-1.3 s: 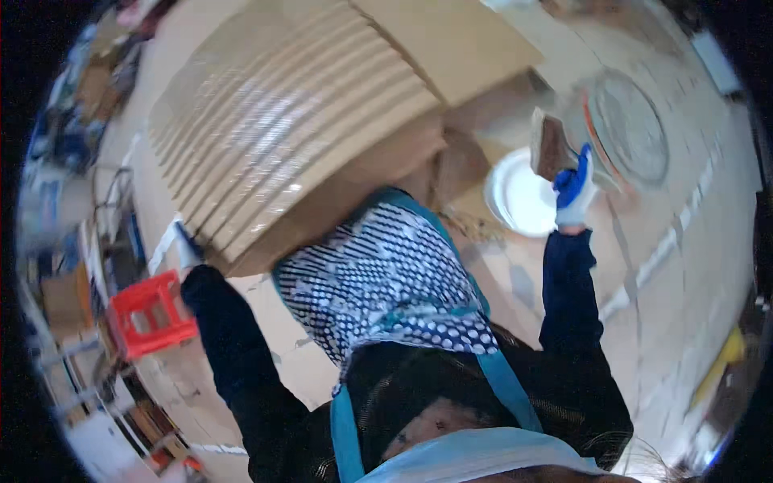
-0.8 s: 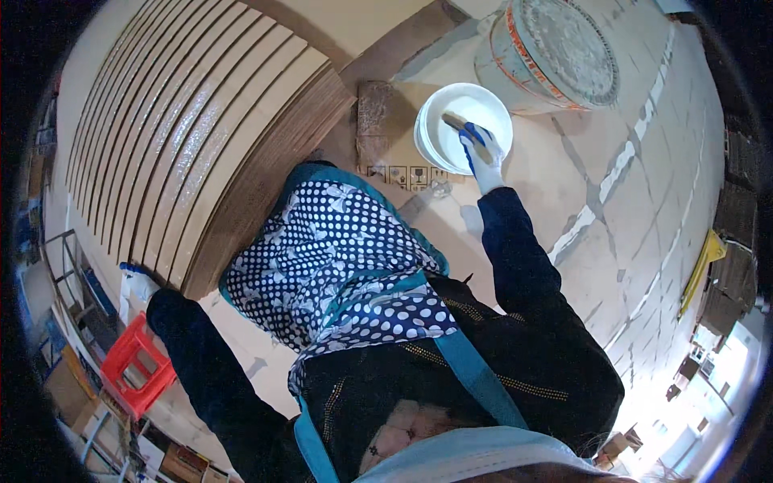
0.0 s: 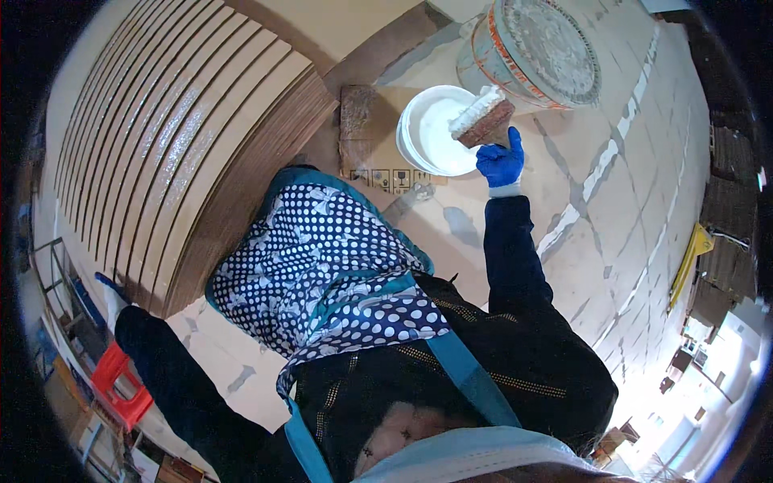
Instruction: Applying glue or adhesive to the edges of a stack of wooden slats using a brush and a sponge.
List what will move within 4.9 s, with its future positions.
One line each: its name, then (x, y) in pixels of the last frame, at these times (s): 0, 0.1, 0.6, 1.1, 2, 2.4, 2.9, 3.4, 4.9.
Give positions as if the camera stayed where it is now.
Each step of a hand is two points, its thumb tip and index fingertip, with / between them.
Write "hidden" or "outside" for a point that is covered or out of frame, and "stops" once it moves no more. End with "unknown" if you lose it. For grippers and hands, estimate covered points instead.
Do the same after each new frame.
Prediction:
wide wooden-handled glue brush: (487, 123) (488, 122) (451, 97) (134, 73) (160, 51) (94, 73) (197, 123) (208, 99) (177, 133)
left hand: (100, 268)/(108, 277) (99, 264)/(107, 274) (104, 251)/(115, 255) (105, 247)/(115, 252) (110, 247)/(129, 255) (111, 246)/(129, 254) (110, 247)/(127, 253) (109, 245)/(123, 252) (106, 238)/(118, 244)
right hand: (513, 128)/(497, 127) (509, 129)/(496, 124) (439, 131)/(440, 108) (117, 71)/(131, 60) (136, 48)/(144, 44) (81, 69)/(88, 64) (165, 115)/(173, 99) (196, 81)/(202, 81) (178, 136)/(174, 128)

